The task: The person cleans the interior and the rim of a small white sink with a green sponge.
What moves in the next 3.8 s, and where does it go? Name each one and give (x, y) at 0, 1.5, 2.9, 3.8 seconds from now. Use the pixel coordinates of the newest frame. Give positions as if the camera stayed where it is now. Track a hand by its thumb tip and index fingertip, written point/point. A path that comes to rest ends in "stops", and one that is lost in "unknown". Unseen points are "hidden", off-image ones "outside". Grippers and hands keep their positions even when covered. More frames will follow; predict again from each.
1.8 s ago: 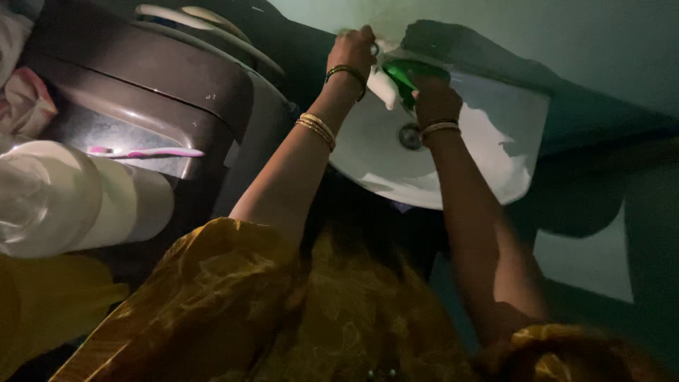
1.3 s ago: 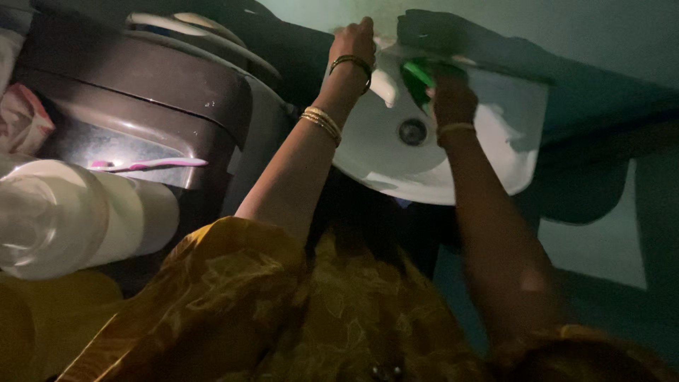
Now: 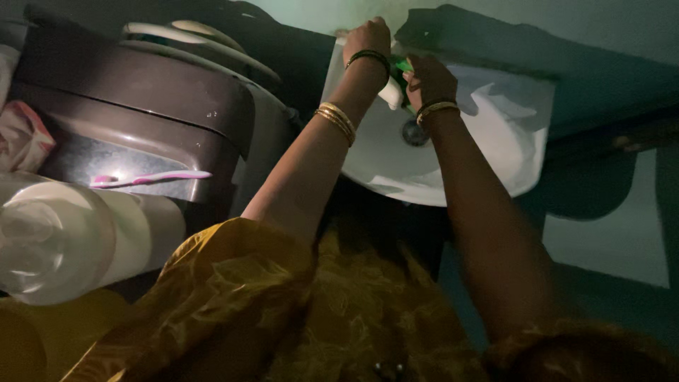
green scrub brush: (403, 74) (491, 104) (506, 110) (518, 109)
left hand: (377, 47)/(371, 32) (377, 54)/(375, 46) stops
right hand: (410, 74)/(414, 62) (509, 97)/(518, 88) (516, 101)/(521, 97) (516, 100)/(533, 99)

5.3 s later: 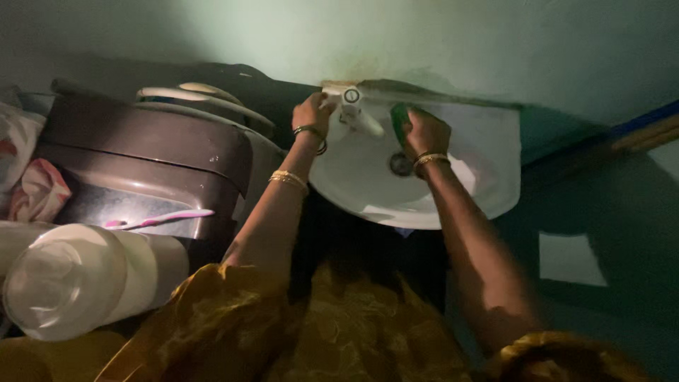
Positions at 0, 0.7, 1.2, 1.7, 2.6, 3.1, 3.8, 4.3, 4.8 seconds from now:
green scrub brush: (402, 125) (372, 109) (379, 112) (374, 115) (373, 109) (358, 120) (345, 150) (385, 195) (398, 163)
left hand: (335, 104)/(326, 95) (319, 146)/(310, 124) (317, 141)/(312, 127) (318, 140)/(312, 125) (317, 138)/(311, 127) (317, 135)/(314, 133) (324, 123)/(316, 137) (340, 139)/(316, 130) (326, 148)/(320, 131)
right hand: (410, 120)/(414, 113) (375, 86)/(381, 90) (377, 97)/(385, 97) (371, 98)/(379, 96) (376, 92)/(385, 94) (358, 125)/(364, 121) (351, 133)/(348, 127) (387, 180)/(398, 179) (407, 160)/(412, 164)

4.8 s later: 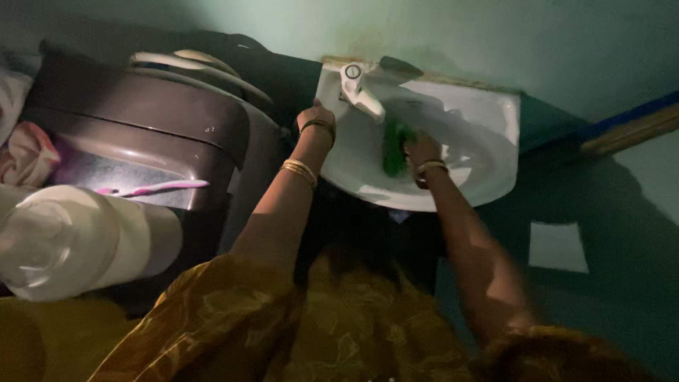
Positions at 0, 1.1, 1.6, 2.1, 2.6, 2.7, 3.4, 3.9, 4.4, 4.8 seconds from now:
green scrub brush: (397, 149) (411, 111) (404, 156) (372, 176) (371, 180) (356, 177) (438, 110) (459, 128) (440, 120) (443, 128)
left hand: (324, 130)/(318, 112) (363, 78)/(341, 55) (354, 83)/(343, 79) (359, 88)/(345, 79) (360, 89)/(346, 80) (356, 86)/(344, 78) stops
right hand: (406, 146)/(410, 151) (408, 133)/(407, 123) (416, 147)/(419, 153) (380, 159)/(383, 160) (376, 160)/(378, 163) (358, 163)/(365, 155) (435, 100)/(442, 100) (465, 117)/(468, 123) (451, 117)/(456, 121) (449, 121)/(453, 121)

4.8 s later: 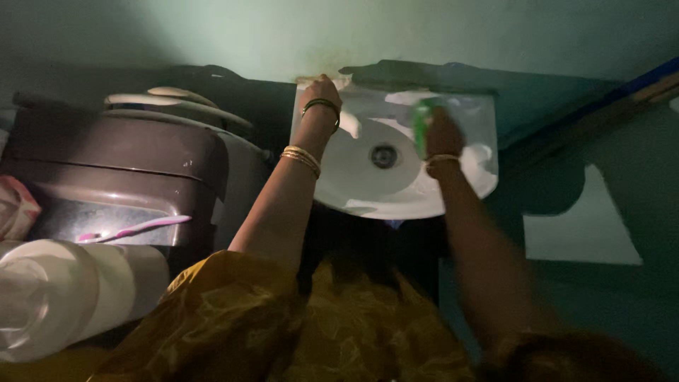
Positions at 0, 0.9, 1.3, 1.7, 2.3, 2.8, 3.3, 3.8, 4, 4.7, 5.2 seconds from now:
green scrub brush: (424, 125) (380, 116) (353, 85) (398, 95) (401, 102) (409, 115) (340, 83) (403, 103) (400, 106) (432, 124) (405, 156)
left hand: (331, 94)/(321, 85) (331, 104)/(312, 70) (304, 136)/(286, 105) (299, 126)/(286, 107) (305, 141)/(285, 108) (305, 139)/(289, 109) (302, 138)/(286, 108) (299, 124)/(285, 114) (304, 133)/(285, 107) (327, 84)/(317, 84) (334, 94)/(319, 88)
right hand: (429, 118)/(433, 117) (382, 118)/(386, 106) (354, 99)/(348, 78) (408, 105)/(398, 80) (416, 102)/(410, 82) (421, 115)/(426, 94) (343, 86)/(341, 70) (406, 104)/(410, 91) (403, 110)/(408, 97) (447, 120)/(453, 114) (416, 153)/(418, 141)

